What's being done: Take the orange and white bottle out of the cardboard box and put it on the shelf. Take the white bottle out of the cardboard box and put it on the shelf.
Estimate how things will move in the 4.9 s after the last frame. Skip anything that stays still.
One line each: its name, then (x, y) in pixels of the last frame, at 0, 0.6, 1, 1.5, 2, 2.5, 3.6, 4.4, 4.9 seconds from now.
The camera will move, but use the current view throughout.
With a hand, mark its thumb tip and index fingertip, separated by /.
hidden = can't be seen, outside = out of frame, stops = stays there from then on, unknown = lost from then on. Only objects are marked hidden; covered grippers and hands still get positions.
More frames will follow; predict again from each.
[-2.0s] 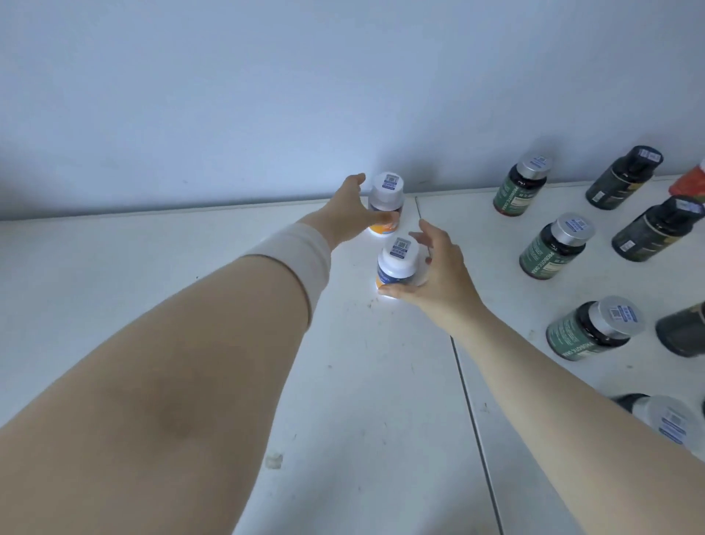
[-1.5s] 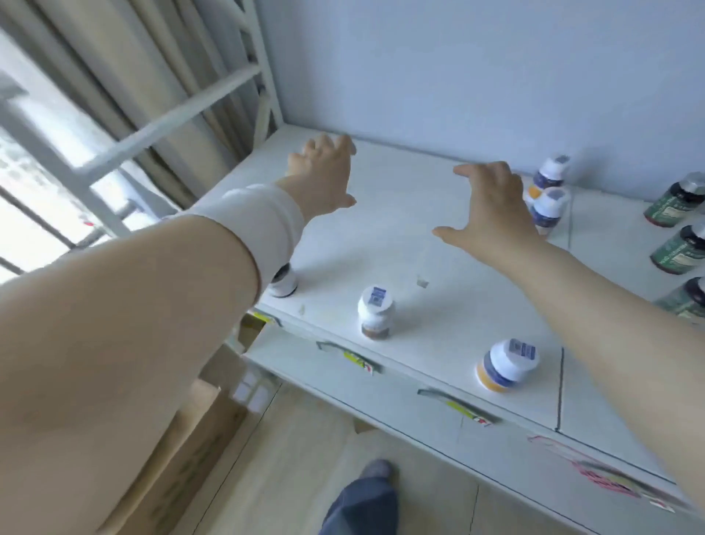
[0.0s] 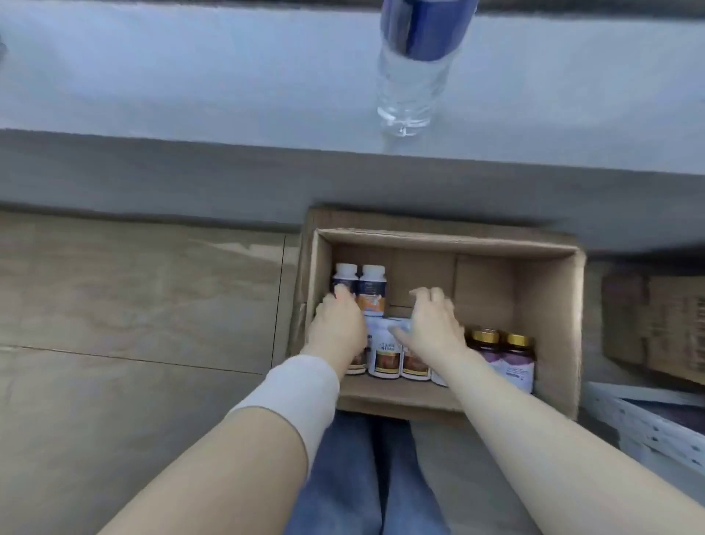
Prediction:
white bottle with orange and blue label: (345, 281) (372, 284) (395, 274) hidden hidden hidden hidden hidden hidden
white bottle with orange and blue label: (372, 290) (402, 284) (495, 309) hidden hidden hidden hidden hidden hidden
left hand: (354, 311)/(341, 295) (383, 291)/(363, 281) (411, 279)/(384, 248) unknown
right hand: (391, 322)/(413, 291) (390, 297)/(401, 293) (465, 304)/(484, 292) unknown

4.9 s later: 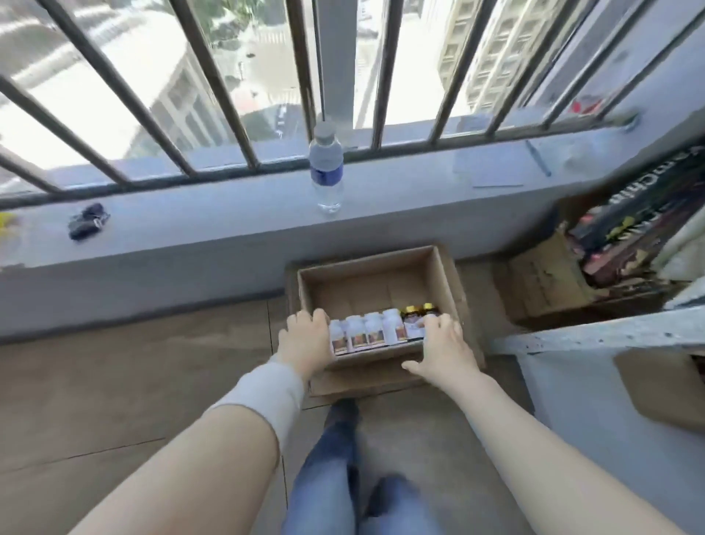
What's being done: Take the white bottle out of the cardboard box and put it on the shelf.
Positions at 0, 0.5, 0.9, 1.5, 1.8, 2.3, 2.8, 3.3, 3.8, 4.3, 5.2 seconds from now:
white bottle with brown picture label: (374, 330) (374, 330) (376, 337) (376, 292) (493, 325) outside hidden outside outside outside outside
white bottle with brown picture label: (394, 327) (394, 327) (394, 330) (426, 296) (620, 378) hidden hidden outside outside outside outside
left hand: (332, 351)/(321, 321) (371, 334)/(357, 314) (380, 328)/(371, 313) (382, 285)/(379, 266) (505, 301)/(526, 304) unknown
right hand: (399, 361)/(421, 323) (390, 328)/(404, 298) (386, 333)/(395, 310) (417, 297)/(426, 282) (644, 363)/(596, 347) unknown

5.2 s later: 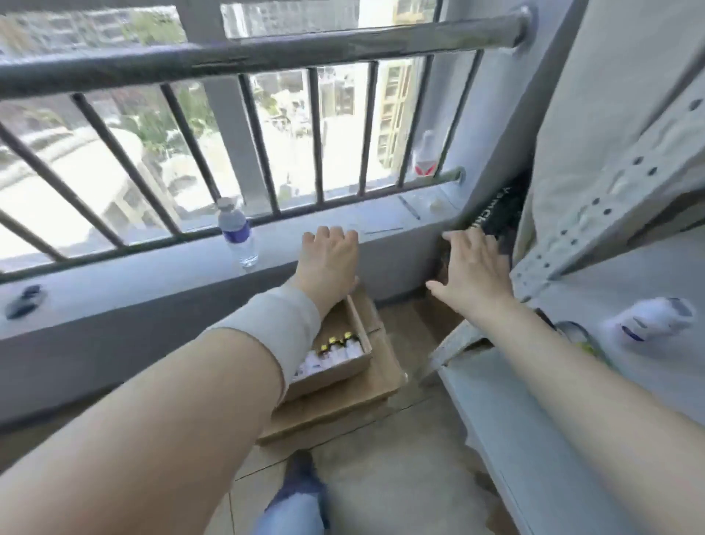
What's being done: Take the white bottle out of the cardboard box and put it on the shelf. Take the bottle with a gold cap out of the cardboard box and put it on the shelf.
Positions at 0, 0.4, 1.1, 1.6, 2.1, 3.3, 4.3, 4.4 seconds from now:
white bottle with brown picture label: hidden hidden (271, 379) (271, 336) (473, 295) outside stops
white bottle with brown picture label: (281, 356) (281, 356) (287, 370) (318, 334) (546, 361) outside outside outside
left hand: (356, 274)/(347, 239) (254, 334)/(246, 319) (272, 374)/(255, 367) (276, 328)/(271, 320) (496, 293)/(494, 297) outside outside (675, 376)/(678, 316)
right hand: (424, 277)/(447, 230) (309, 328)/(314, 301) (277, 377)/(295, 362) (308, 337)/(323, 331) (520, 366)/(522, 349) outside outside outside

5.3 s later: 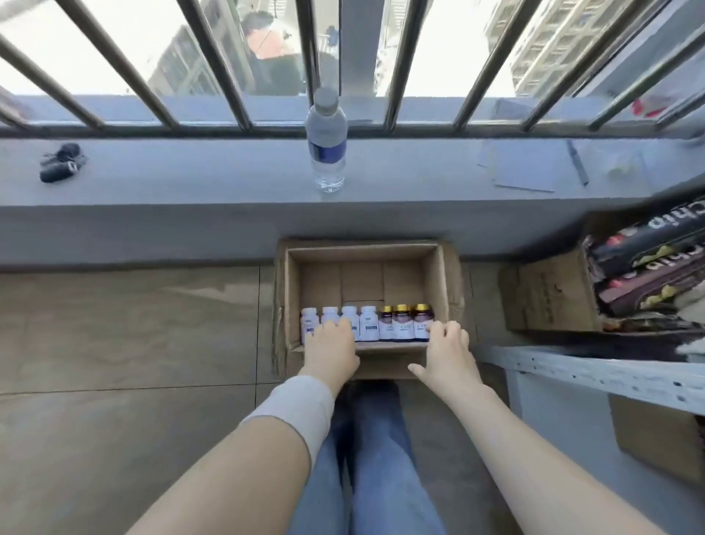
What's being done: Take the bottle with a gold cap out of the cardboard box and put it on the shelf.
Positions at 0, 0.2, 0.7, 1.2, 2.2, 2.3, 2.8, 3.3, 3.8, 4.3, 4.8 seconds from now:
dark bottle with gold cap: (403, 322) (403, 322) (400, 321) (359, 319) outside hidden outside outside outside outside outside
dark bottle with gold cap: (423, 321) (423, 321) (420, 317) (411, 317) hidden hidden hidden outside outside outside outside
left hand: (349, 351)/(344, 325) (378, 337)/(367, 320) (408, 319)/(392, 312) (362, 312)/(350, 310) unknown
right hand: (407, 360)/(429, 326) (410, 328)/(425, 312) (419, 330)/(434, 306) (402, 327)/(421, 317) unknown

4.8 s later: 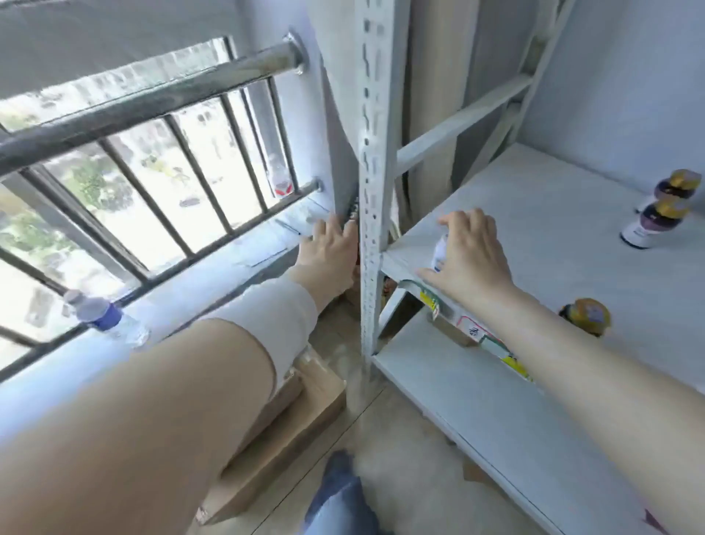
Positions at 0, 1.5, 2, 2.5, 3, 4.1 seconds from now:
dark bottle with gold cap: hidden (258, 398) (189, 359) (278, 302) (591, 234) (635, 251)
dark bottle with gold cap: hidden (274, 388) (237, 357) (337, 341) (686, 295) (600, 294)
left hand: (348, 274)/(347, 231) (266, 397)/(255, 394) (200, 366)/(196, 351) (293, 307)/(304, 285) (616, 236)/(605, 216) (630, 277)/(646, 231)
right hand: (416, 264)/(440, 217) (274, 395)/(282, 379) (230, 365)/(242, 354) (326, 349)/(333, 331) (650, 293)/(681, 279) (570, 315)/(604, 288)

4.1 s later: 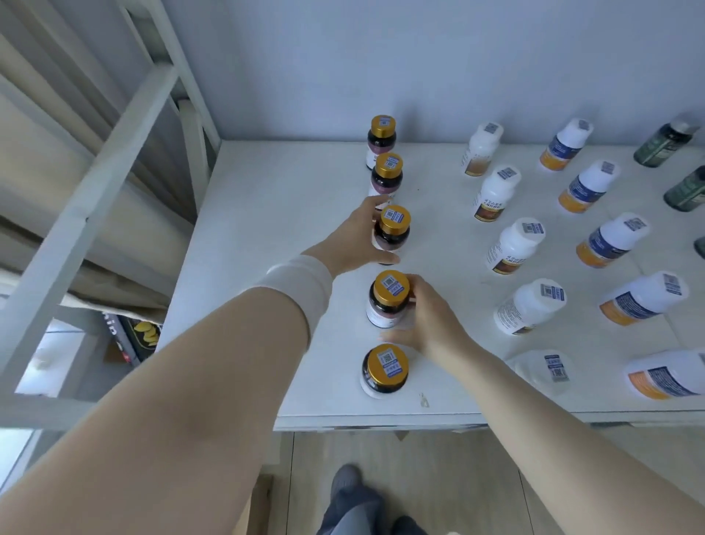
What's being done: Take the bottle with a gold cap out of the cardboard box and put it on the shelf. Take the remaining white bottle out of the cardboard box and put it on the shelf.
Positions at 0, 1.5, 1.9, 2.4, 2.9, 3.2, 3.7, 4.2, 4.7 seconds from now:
white bottle with blue-striped label: outside outside outside outside outside outside outside (245, 189) (265, 123)
white bottle with blue-striped label: outside outside outside outside outside outside outside (325, 261) (275, 164)
left hand: (401, 260)/(386, 202) outside outside outside outside outside outside/(215, 504) (262, 190)/(256, 174) (279, 138)/(272, 117)
right hand: (379, 336)/(389, 282) outside outside outside outside outside outside/(300, 514) (296, 281)/(317, 237) (264, 183)/(280, 154)

